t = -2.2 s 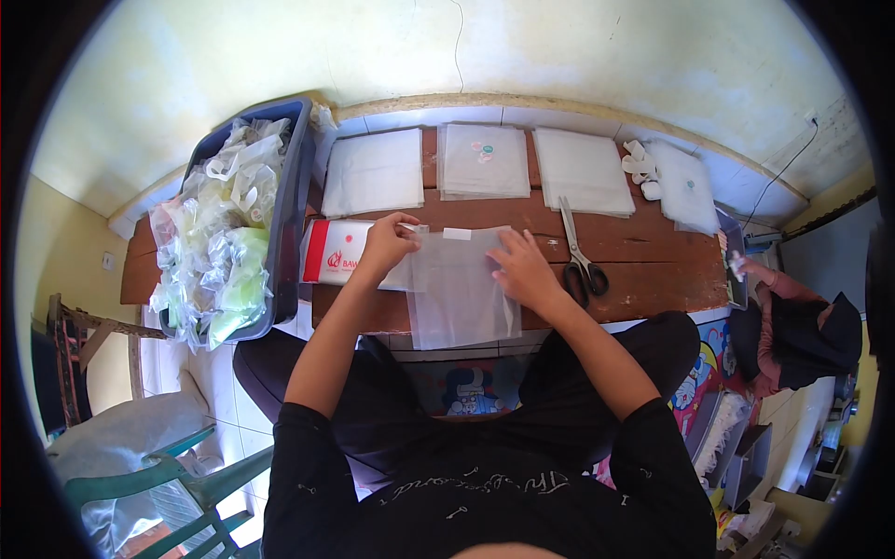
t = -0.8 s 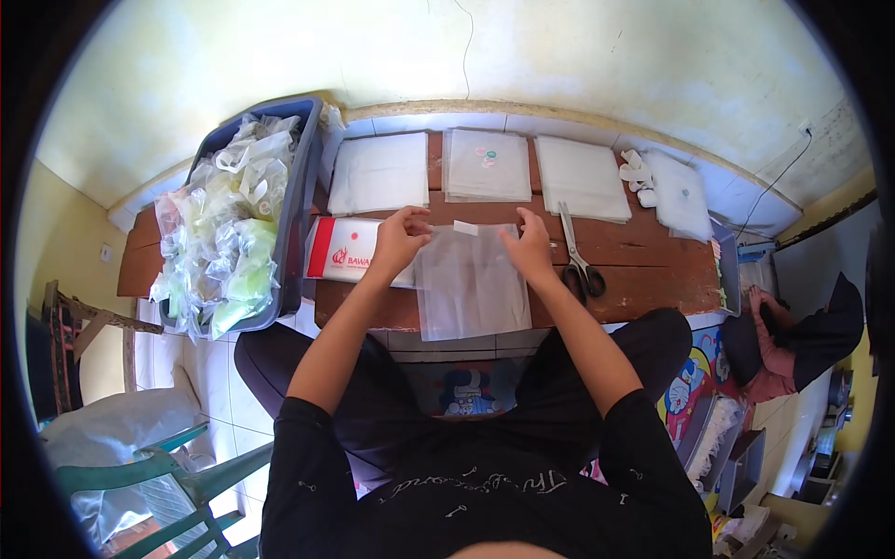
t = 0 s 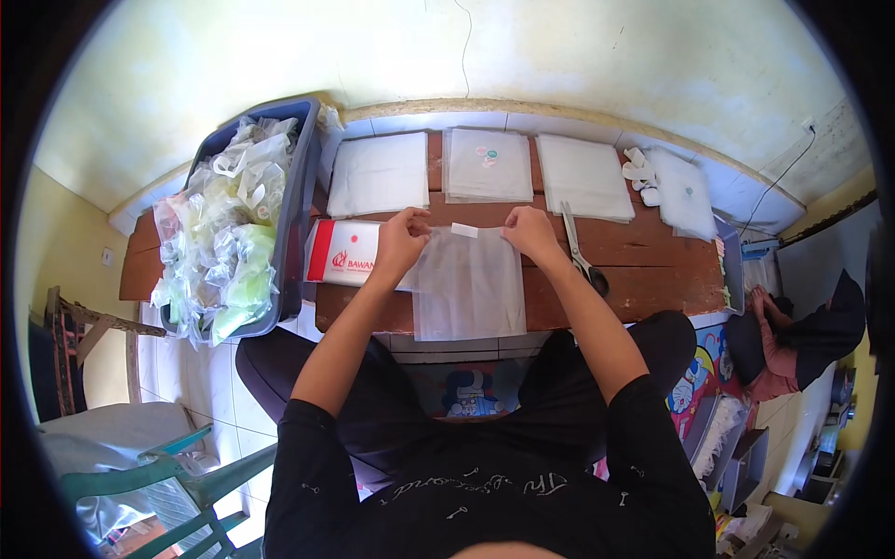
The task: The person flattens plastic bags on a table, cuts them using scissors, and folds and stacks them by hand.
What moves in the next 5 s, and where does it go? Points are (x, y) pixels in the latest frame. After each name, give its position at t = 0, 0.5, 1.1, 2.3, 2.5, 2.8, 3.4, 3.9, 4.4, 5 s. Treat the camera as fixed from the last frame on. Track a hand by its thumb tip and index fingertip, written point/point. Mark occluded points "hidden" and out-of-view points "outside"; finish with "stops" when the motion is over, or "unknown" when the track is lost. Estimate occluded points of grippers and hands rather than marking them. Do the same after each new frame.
clear plastic bag: (468, 284) (461, 280) (454, 277) (470, 270) (484, 270) (491, 270) (489, 270) (487, 261) (490, 256) (495, 257)
small white label: (464, 231) (457, 226) (453, 201) hidden hidden hidden hidden hidden hidden hidden
left hand: (425, 237)/(426, 217) (422, 234)/(424, 215) (416, 229)/(417, 210) (425, 226)/(423, 208) (439, 228)/(436, 209) (443, 229)/(440, 209) (442, 223)/(439, 209) (440, 214)/(437, 202) stops
right hand: (505, 232)/(508, 226) (459, 223)/(455, 219) (449, 194)/(451, 192) (468, 212)/(466, 200) (467, 238)/(466, 217) (467, 251)/(471, 222) (466, 251)/(470, 221) (523, 209)/(539, 194) (527, 205)/(539, 185) (468, 235)/(476, 207)

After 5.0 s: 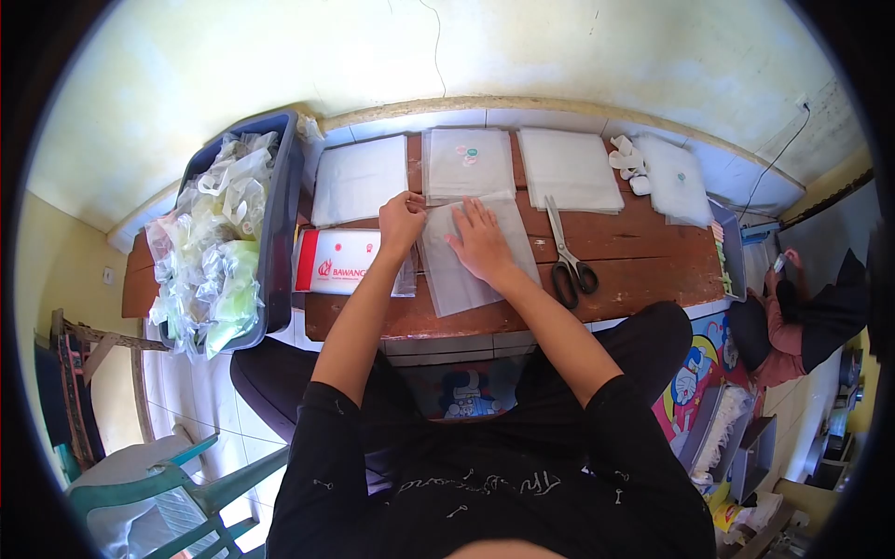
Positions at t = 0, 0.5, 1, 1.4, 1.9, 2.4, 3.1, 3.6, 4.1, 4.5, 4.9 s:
black-handled scissors: (564, 254) (564, 254) (564, 254) (564, 254) (564, 254) (564, 254) (566, 254) (566, 256) (579, 296) (578, 330) (574, 344)
left hand: (420, 212)/(420, 202) (421, 213)/(420, 202) (426, 212)/(419, 193) (479, 241)/(468, 216) stops

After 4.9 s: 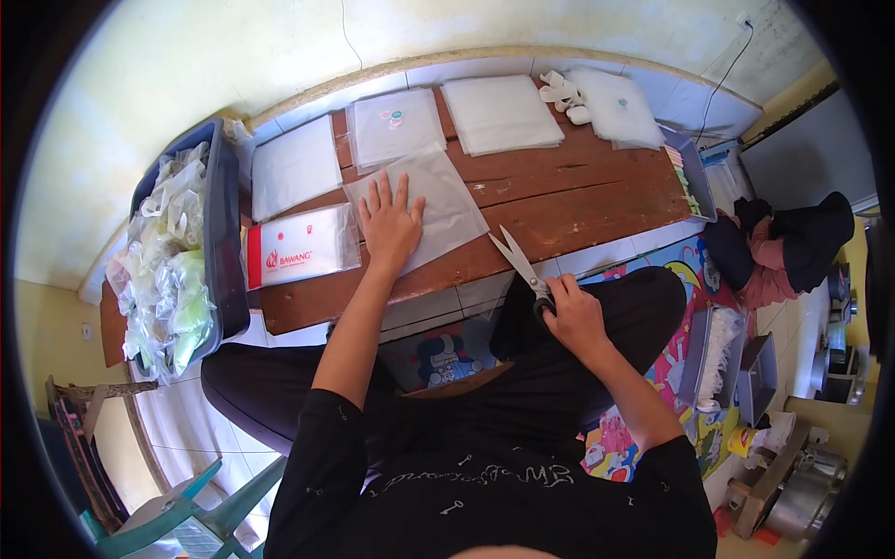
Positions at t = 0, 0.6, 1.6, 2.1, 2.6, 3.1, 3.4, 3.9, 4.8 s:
black-handled scissors: (536, 284) (519, 267) (515, 256) (509, 249) stops
right hand: (546, 309)/(550, 283) (527, 288)/(534, 267) (523, 278)/(529, 256) (515, 273)/(521, 249) (518, 277)/(527, 254) (507, 273)/(521, 249) (513, 275)/(526, 251) (507, 272)/(520, 248) (514, 272)/(526, 249)

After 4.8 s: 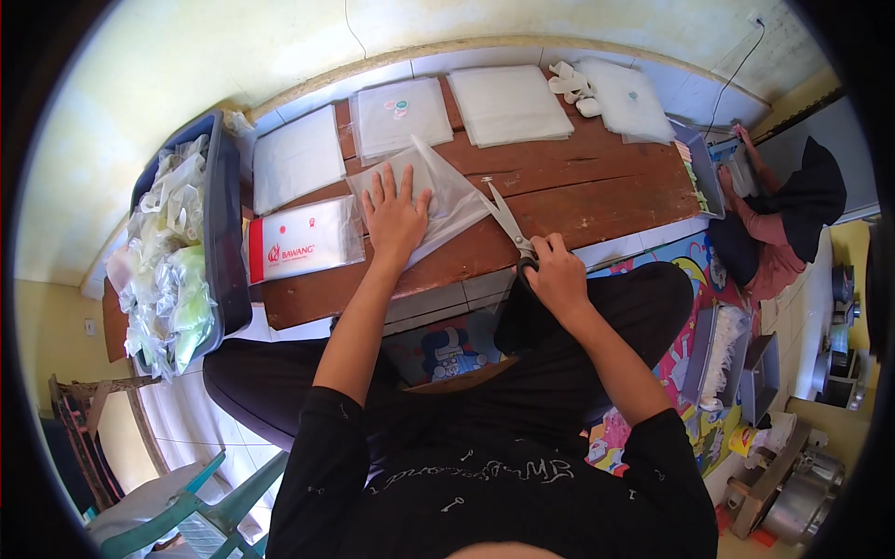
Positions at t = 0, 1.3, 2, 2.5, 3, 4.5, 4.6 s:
black-handled scissors: (522, 243) (509, 234) (512, 230) (517, 235) (512, 229) (511, 224) (507, 220)
right hand: (522, 268)/(534, 244) (511, 257)/(524, 236) (511, 254)/(527, 234) (517, 258)/(532, 239) (511, 250)/(525, 229) (510, 247)/(524, 226) (507, 243)/(521, 223)

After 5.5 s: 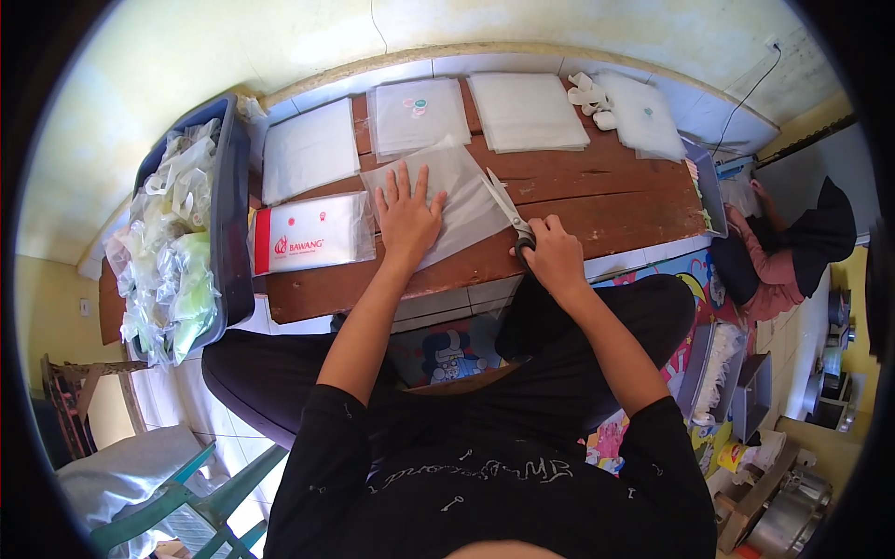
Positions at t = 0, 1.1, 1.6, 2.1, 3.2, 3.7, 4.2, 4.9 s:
clear plastic sheet: hidden hidden hidden hidden hidden hidden (444, 200) (420, 181)
black-handled scissors: (520, 225) (510, 204) (502, 190) (497, 178) (525, 182) (515, 194) (525, 209) (518, 221)
right hand: (517, 248)/(534, 230) (514, 225)/(523, 209) (510, 211)/(520, 197) (506, 197)/(514, 183) (520, 199)/(537, 187) (520, 214)/(528, 196) (531, 225)/(538, 216) (484, 156)/(487, 130)

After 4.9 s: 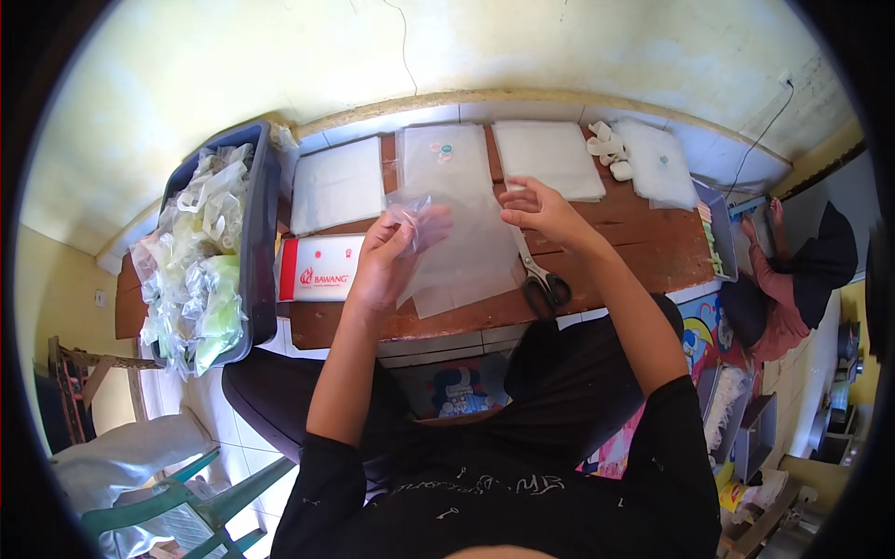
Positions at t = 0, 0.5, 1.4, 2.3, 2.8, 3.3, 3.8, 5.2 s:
clear plastic sheet: (445, 238) (484, 199) (555, 153) (545, 161) (455, 182) (341, 194) (331, 183) (330, 187)
left hand: (409, 226)/(422, 214) (418, 175)/(456, 182) (518, 143)/(507, 119) (510, 154)/(503, 142) (419, 186)/(403, 156) (312, 216)/(300, 188) (302, 213)/(295, 194) (300, 217)/(296, 213)
right hand: (504, 212)/(508, 184) (532, 169)/(529, 160) (596, 153)/(595, 141) (580, 183)/(581, 164) (512, 178)/(509, 167) (388, 194)/(393, 192) (368, 161)/(370, 163) (375, 177)/(375, 166)

